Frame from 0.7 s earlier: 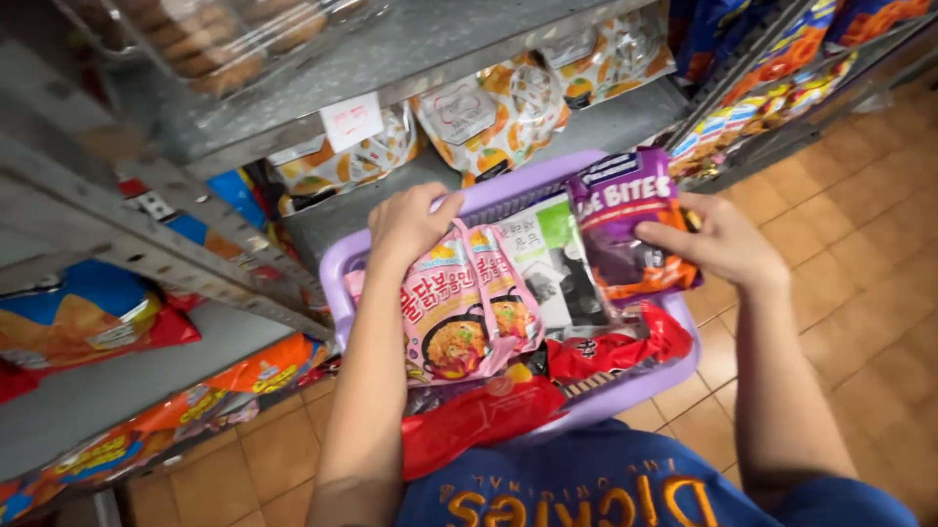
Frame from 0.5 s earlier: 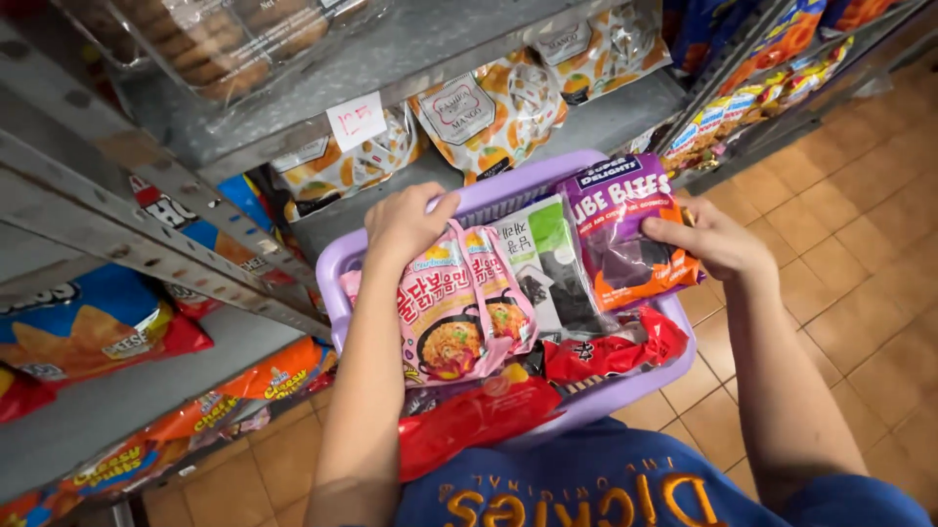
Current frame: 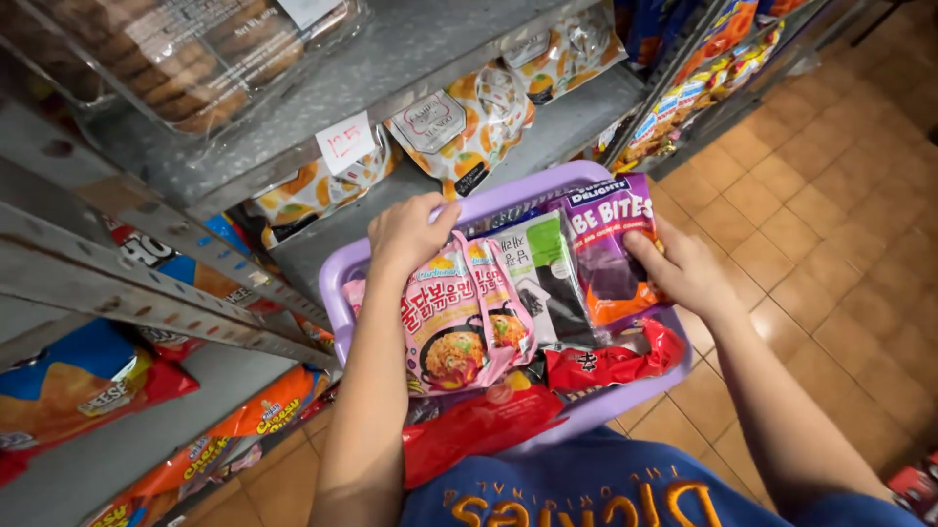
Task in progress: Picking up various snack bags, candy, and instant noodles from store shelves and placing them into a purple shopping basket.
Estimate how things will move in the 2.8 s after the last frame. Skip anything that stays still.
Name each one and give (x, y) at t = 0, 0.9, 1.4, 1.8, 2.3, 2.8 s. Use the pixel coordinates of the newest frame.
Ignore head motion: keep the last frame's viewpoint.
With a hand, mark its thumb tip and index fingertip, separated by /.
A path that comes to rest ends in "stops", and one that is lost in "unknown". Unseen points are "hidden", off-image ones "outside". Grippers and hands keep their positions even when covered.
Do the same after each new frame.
purple plastic shopping basket: (506, 313) (497, 317) (499, 319) (497, 313) (554, 338) (616, 374)
purple and orange Ube Bites snack bag: (617, 249) (594, 263) (593, 281) (585, 273) (653, 316) (725, 379)
left hand: (459, 207)/(446, 207) (456, 215)/(443, 213) (466, 209)/(452, 199) (463, 216)/(450, 212) (540, 230)/(528, 223) (630, 266)/(615, 259)
right hand: (622, 243)/(625, 240) (600, 239)/(616, 226) (550, 177)/(565, 183) (542, 181)/(548, 182) (629, 214)/(632, 218) (726, 272)/(724, 276)

